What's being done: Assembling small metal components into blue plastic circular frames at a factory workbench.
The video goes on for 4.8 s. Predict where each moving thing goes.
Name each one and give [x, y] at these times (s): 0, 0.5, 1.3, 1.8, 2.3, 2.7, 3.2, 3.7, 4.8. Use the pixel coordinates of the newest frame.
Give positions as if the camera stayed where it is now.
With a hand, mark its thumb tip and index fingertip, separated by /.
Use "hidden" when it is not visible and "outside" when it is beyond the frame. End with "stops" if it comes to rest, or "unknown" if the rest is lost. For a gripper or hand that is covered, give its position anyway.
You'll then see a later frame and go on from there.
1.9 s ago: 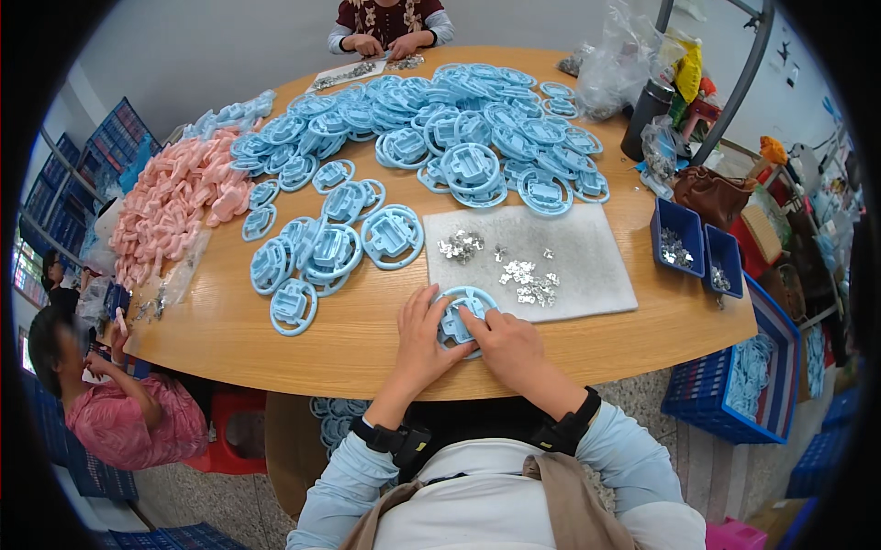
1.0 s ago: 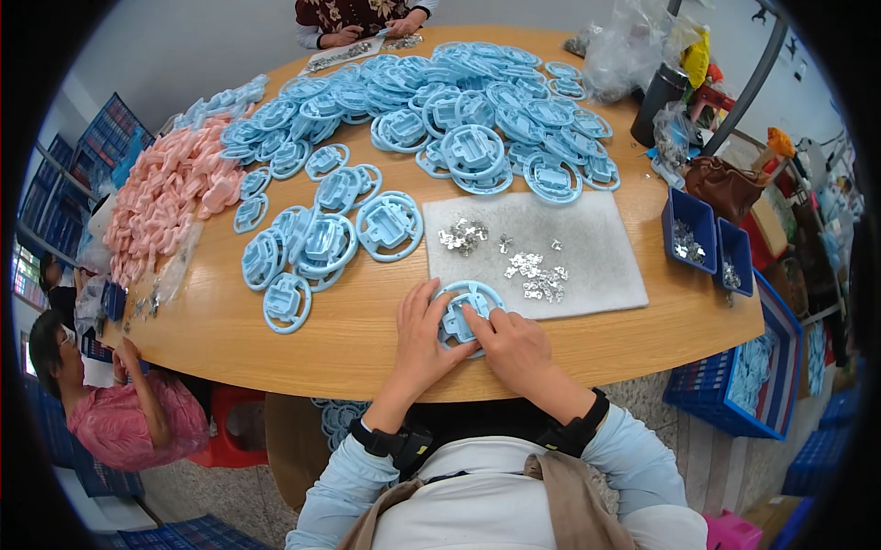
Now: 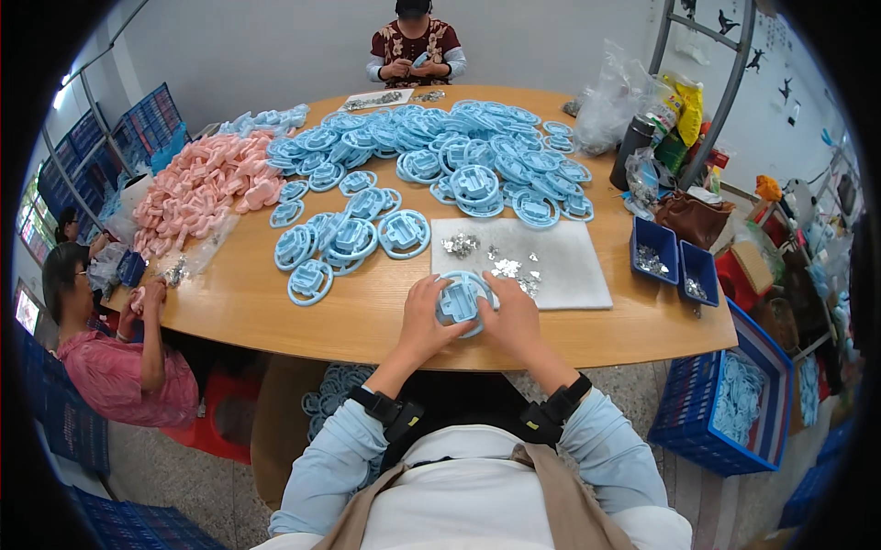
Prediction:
light blue plastic circular frame: [463, 302] [466, 343] [462, 303] [462, 299] [462, 299] [462, 299] [462, 301] [466, 305] [471, 300]
thin metal tweezers: [490, 291] [490, 308] [545, 257] [551, 268] [519, 254] [498, 272] [489, 273] [470, 285] [494, 275]
small metal contact plate: hidden hidden hidden [537, 266] [501, 263] [478, 280] [477, 284] [463, 286] hidden
left hand: [469, 324]/[448, 282] [453, 332]/[461, 334] [453, 288]/[444, 282] [457, 271]/[453, 266] [471, 286]/[466, 282] [476, 292]/[477, 288] [470, 299]/[459, 277] [474, 328]/[460, 286] [480, 321]/[463, 279]
right hand: [486, 297]/[486, 273] [487, 324]/[477, 308] [538, 259]/[536, 255] [548, 269]/[543, 266] [506, 267]/[507, 265] [484, 280]/[484, 275] [481, 289]/[482, 284] [472, 294]/[471, 286] [481, 291]/[481, 274]

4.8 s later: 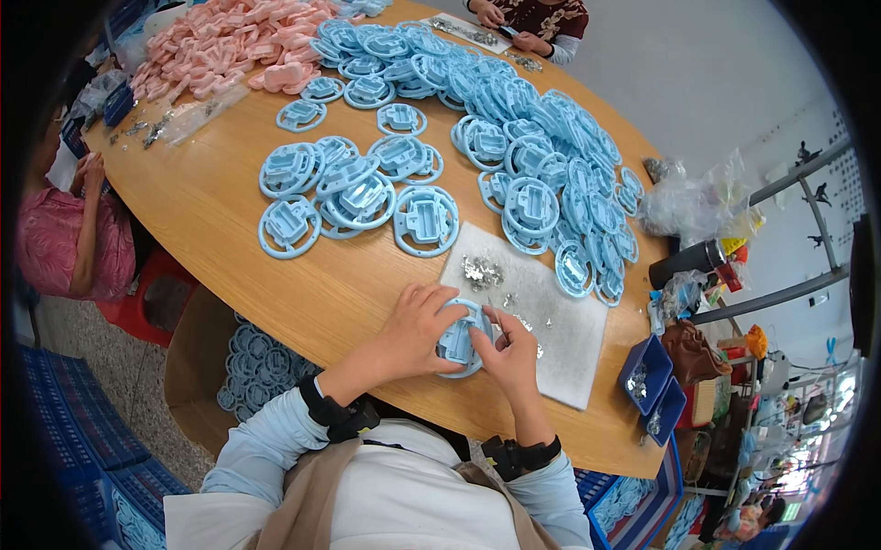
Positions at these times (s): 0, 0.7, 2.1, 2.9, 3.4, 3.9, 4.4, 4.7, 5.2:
light blue plastic circular frame: [460, 337] [402, 354] hidden hidden hidden hidden hidden hidden hidden
light blue plastic circular frame: [289, 227] [289, 227] [280, 234] [453, 330] stops
thin metal tweezers: [497, 323] [439, 339] [543, 340] [514, 295] [490, 324] [486, 310] [475, 314] stops
small metal contact plate: hidden hidden hidden [505, 298] [474, 306] [469, 306] [463, 309] [460, 311] hidden
left hand: [458, 366]/[464, 314] [406, 337]/[413, 330] [292, 246]/[279, 206] [444, 353]/[456, 309] [469, 311]/[470, 307] [458, 306]/[461, 301] [443, 325]/[453, 307] [445, 330]/[455, 311] [445, 337]/[453, 316]
right hand: [475, 334]/[484, 312] [413, 355]/[419, 313] [531, 334]/[531, 327] [505, 305]/[510, 307] [476, 318]/[478, 309] [471, 317]/[475, 311] [469, 322]/[472, 314] [469, 323]/[470, 315] [465, 320]/[466, 308]

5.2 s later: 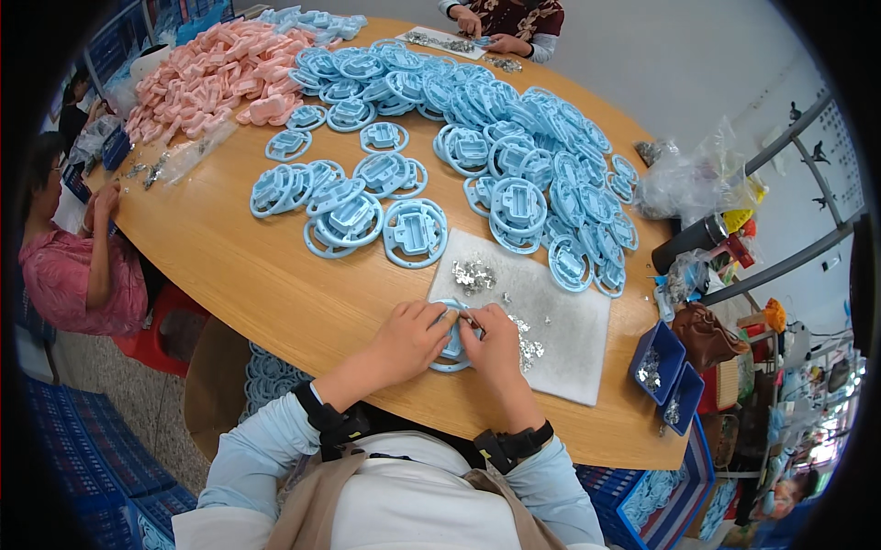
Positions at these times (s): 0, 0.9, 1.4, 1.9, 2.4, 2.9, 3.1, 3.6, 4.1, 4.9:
thin metal tweezers: [469, 320] [473, 316] hidden hidden hidden [494, 318] [499, 308] [498, 314] stops
left hand: [444, 343]/[450, 321] [453, 359]/[455, 309] [460, 352]/[456, 306] [456, 352]/[455, 307] [456, 345]/[454, 304] [467, 348]/[456, 296] [453, 320]/[459, 313] [451, 324]/[456, 327] [449, 332]/[454, 325] [450, 340]/[455, 325]
right hand: [463, 325]/[463, 313] [466, 319]/[465, 313] [473, 348]/[470, 316] [466, 355]/[462, 324] [461, 351]/[463, 318] [472, 331]/[473, 308] [470, 328]/[470, 309] [467, 330]/[469, 312] stops

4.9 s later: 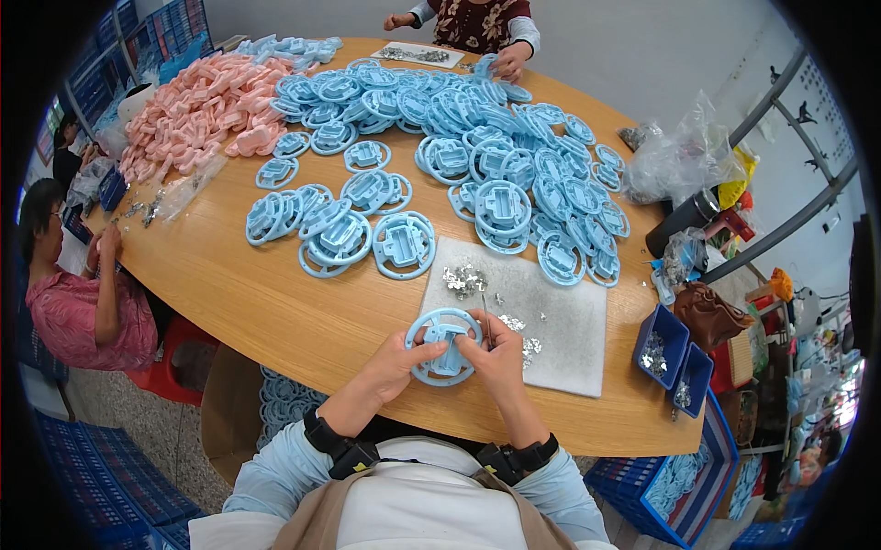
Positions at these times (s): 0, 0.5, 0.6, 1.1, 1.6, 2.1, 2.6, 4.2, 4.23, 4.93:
light blue plastic circular frame: [445, 346] [436, 347] [426, 340] [429, 356] [430, 338] [431, 352] stops
thin metal tweezers: [487, 319] [483, 322] [477, 323] [466, 326] [551, 323] [502, 337] [453, 366] [440, 338] [440, 340] [431, 350]
small metal contact plate: [542, 315] [542, 315] [542, 315] [542, 315] [544, 314] [485, 330] [437, 359] hidden hidden hidden
left hand: [445, 345]/[450, 331] [430, 333]/[433, 326] [419, 324]/[422, 317] [419, 344]/[424, 335] [426, 354]/[426, 353] [433, 365]/[429, 369] [435, 364]/[438, 372] [432, 374]/[435, 324] stops
right hand: [457, 337]/[461, 318] [458, 337]/[464, 315] [457, 338]/[459, 319] [458, 335]/[452, 325] [544, 320]/[545, 316] [492, 337]/[491, 329] [447, 367]/[442, 358] [442, 351]/[442, 337] [444, 350]/[443, 336] [443, 359]/[441, 337]

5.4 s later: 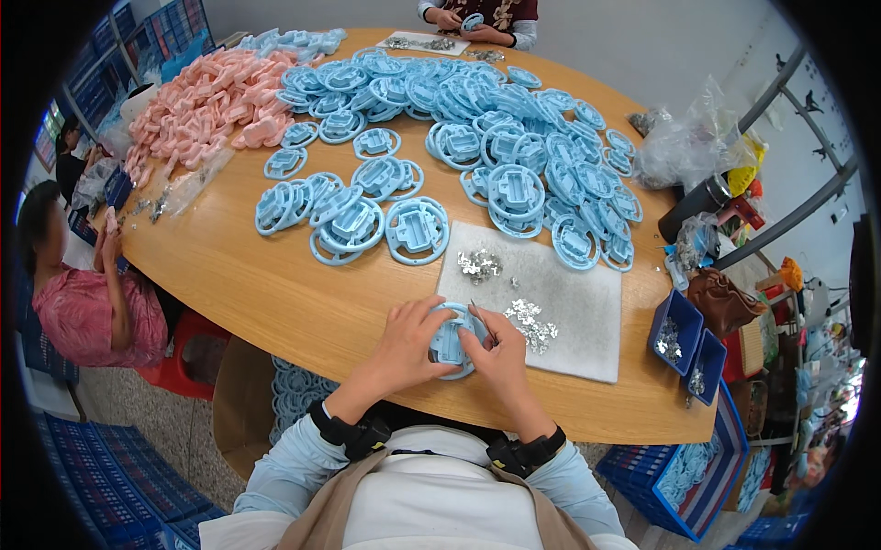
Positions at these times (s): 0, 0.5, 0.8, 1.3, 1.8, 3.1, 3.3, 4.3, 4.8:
light blue plastic circular frame: [450, 341] [442, 350] [445, 350] [449, 356] [447, 362] [459, 335] stops
thin metal tweezers: [483, 323] [487, 326] [489, 327] [491, 332] [486, 335] [505, 300] [493, 304] [442, 328] hidden
left hand: [452, 367]/[451, 313] [434, 328]/[440, 329] [434, 335]/[443, 343] [451, 337]/[455, 341] [452, 343]/[454, 342] [461, 363]/[454, 310] stops
right hand: [463, 336]/[471, 310] [455, 341]/[464, 314] [457, 342]/[465, 315] [461, 347]/[469, 321] [461, 352]/[463, 328] [501, 306]/[499, 300] [495, 309]/[494, 304] [460, 335]/[459, 317] [481, 336]/[477, 308]

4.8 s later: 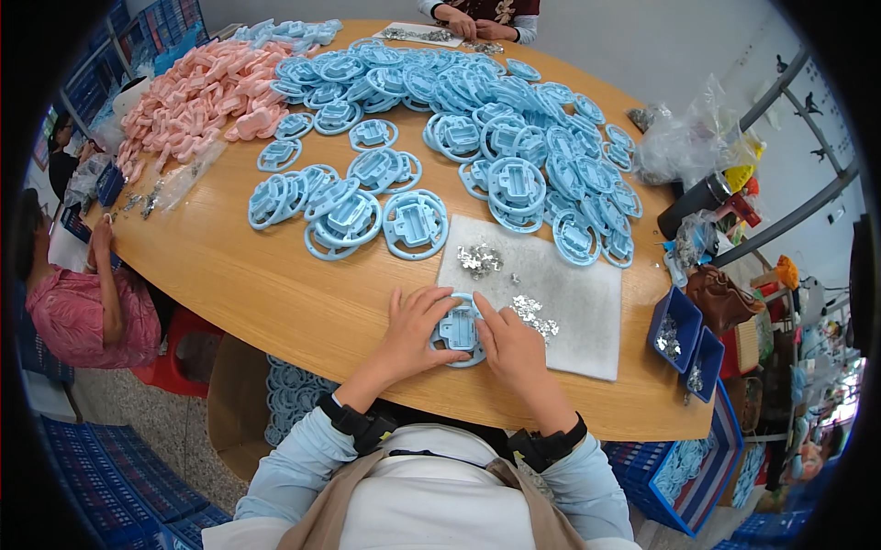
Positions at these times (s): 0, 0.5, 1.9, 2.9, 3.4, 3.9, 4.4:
light blue plastic circular frame: [458, 330] [461, 330] [454, 338] [336, 401] hidden hidden hidden
thin metal tweezers: hidden hidden [494, 309] [449, 345] [470, 297] [526, 260] [556, 244]
left hand: [464, 358]/[457, 304] [463, 356]/[457, 305] [458, 354]/[443, 304] [309, 394]/[321, 386] [286, 409]/[272, 397] [342, 354]/[309, 329] [346, 351]/[333, 334]
right hand: [481, 333]/[476, 304] [476, 348]/[467, 318] [479, 327]/[475, 307] [443, 357]/[437, 332] [475, 312]/[466, 298] [537, 272]/[531, 262] [568, 254]/[565, 255]

